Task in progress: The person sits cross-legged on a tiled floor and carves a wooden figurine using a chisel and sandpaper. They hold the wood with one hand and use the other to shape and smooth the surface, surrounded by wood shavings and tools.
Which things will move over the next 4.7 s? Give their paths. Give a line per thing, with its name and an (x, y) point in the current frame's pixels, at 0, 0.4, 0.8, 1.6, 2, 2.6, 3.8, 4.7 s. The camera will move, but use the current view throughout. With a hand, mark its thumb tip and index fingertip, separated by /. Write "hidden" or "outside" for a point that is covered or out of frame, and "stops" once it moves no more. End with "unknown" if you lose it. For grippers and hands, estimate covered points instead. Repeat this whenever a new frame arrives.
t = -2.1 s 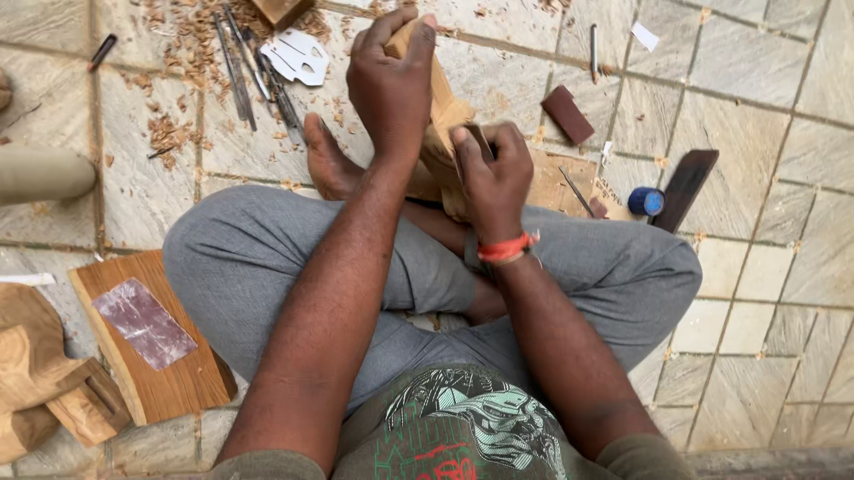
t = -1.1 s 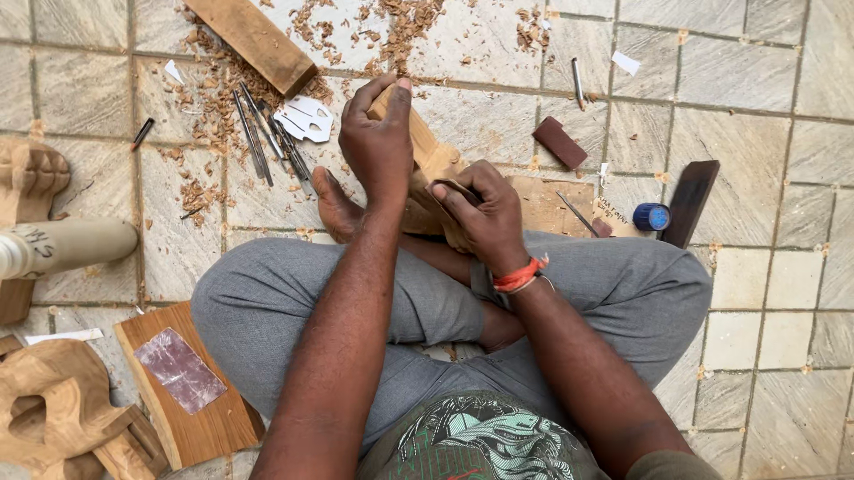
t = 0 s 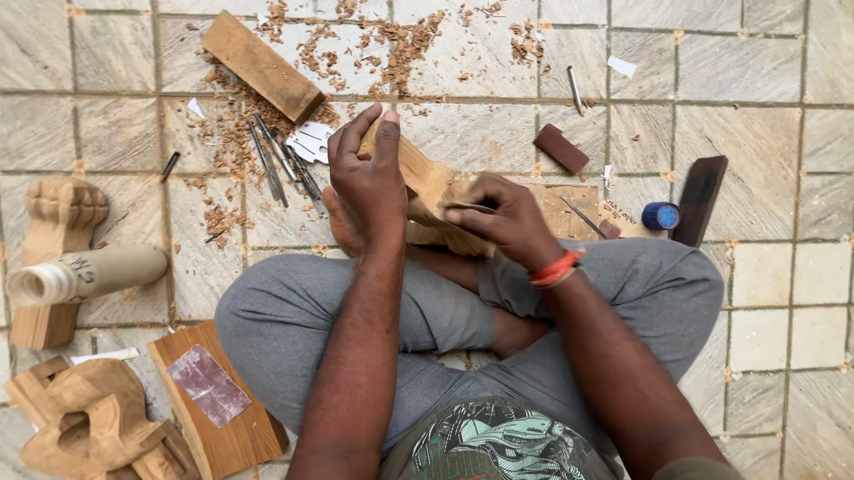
carved wooden paw-shaped leg: (424, 184) (432, 225) (422, 236) (430, 247) (430, 242) (422, 239) (428, 257) (417, 248)
worn folded brown sandpaper: (470, 208) (503, 237) (521, 229) stops
folded dark red sandpaper: (560, 149) (560, 149) (537, 173) (463, 248) (452, 239) (431, 205) (445, 232) (458, 252)
left hand: (392, 118)/(381, 113) (403, 193)/(391, 181) (407, 226)/(402, 191) (422, 246)/(426, 226) (421, 241)/(420, 223) (413, 239)/(414, 217) (397, 237)/(401, 221) (382, 229)/(388, 211)
right hand: (450, 213)/(460, 209) (522, 202)/(530, 193) (540, 166)/(541, 146) (461, 295)/(468, 252) (452, 283)/(443, 232) (451, 293)/(437, 227) (424, 297)/(448, 217) (455, 275)/(461, 247)

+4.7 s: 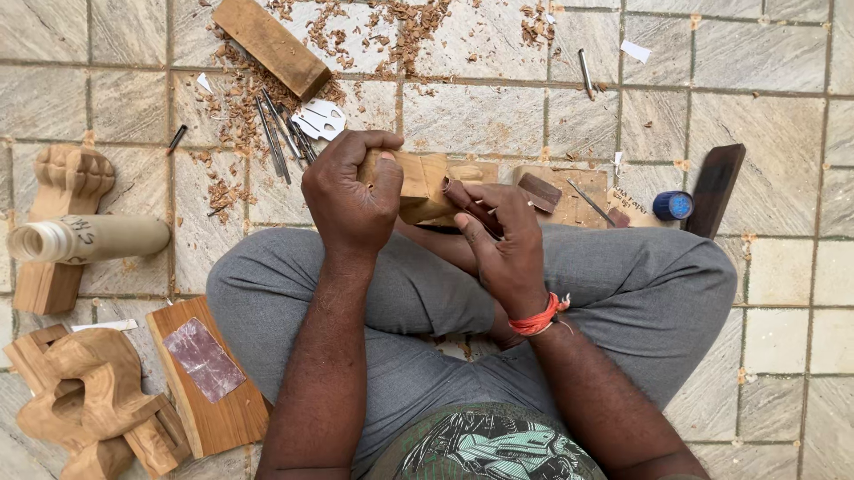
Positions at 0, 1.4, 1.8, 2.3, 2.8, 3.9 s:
folded dark red sandpaper: (464, 200) (473, 192) (463, 186) (451, 178) (438, 169) (450, 176)
left hand: (385, 158)/(393, 140) (414, 175)/(416, 159) (410, 174)/(414, 157) (401, 178)/(404, 166) (395, 165)/(403, 153) (387, 156)/(398, 146)
right hand: (458, 219)/(466, 188) (461, 239)/(470, 182) (447, 244)/(443, 197) (454, 246)/(432, 187) (461, 235)/(440, 176) (465, 226)/(446, 168)

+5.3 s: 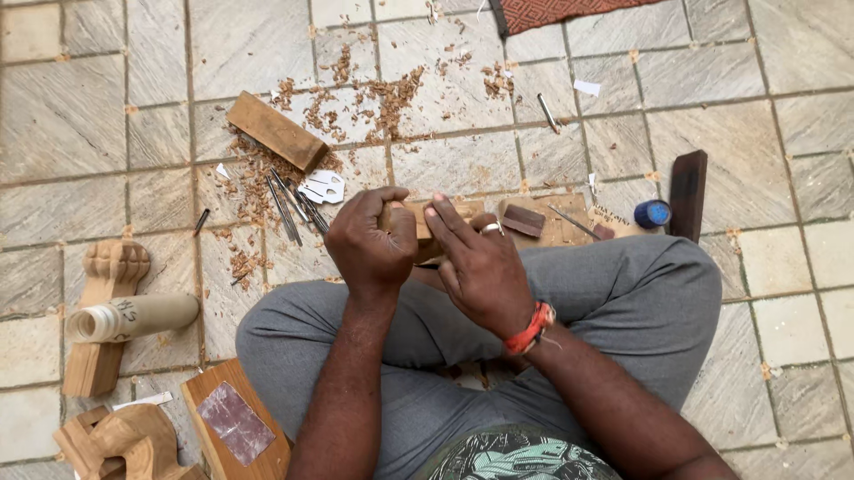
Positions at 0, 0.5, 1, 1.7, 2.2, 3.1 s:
carved wooden paw-shaped leg: (422, 223) (425, 216) (424, 224) (440, 214) (442, 214) (439, 201)
folded dark red sandpaper: hidden hidden hidden (485, 209) (448, 224) hidden
left hand: (397, 200)/(403, 189) (400, 206)/(400, 194) (393, 201)/(390, 192) (405, 189)/(393, 202) (407, 191)/(414, 194) (416, 192)/(418, 200)
right hand: (448, 267)/(429, 214) (455, 263)/(434, 209) (460, 254)/(432, 212) (485, 233)/(483, 183) (461, 266)/(445, 213) (456, 244)/(442, 195)

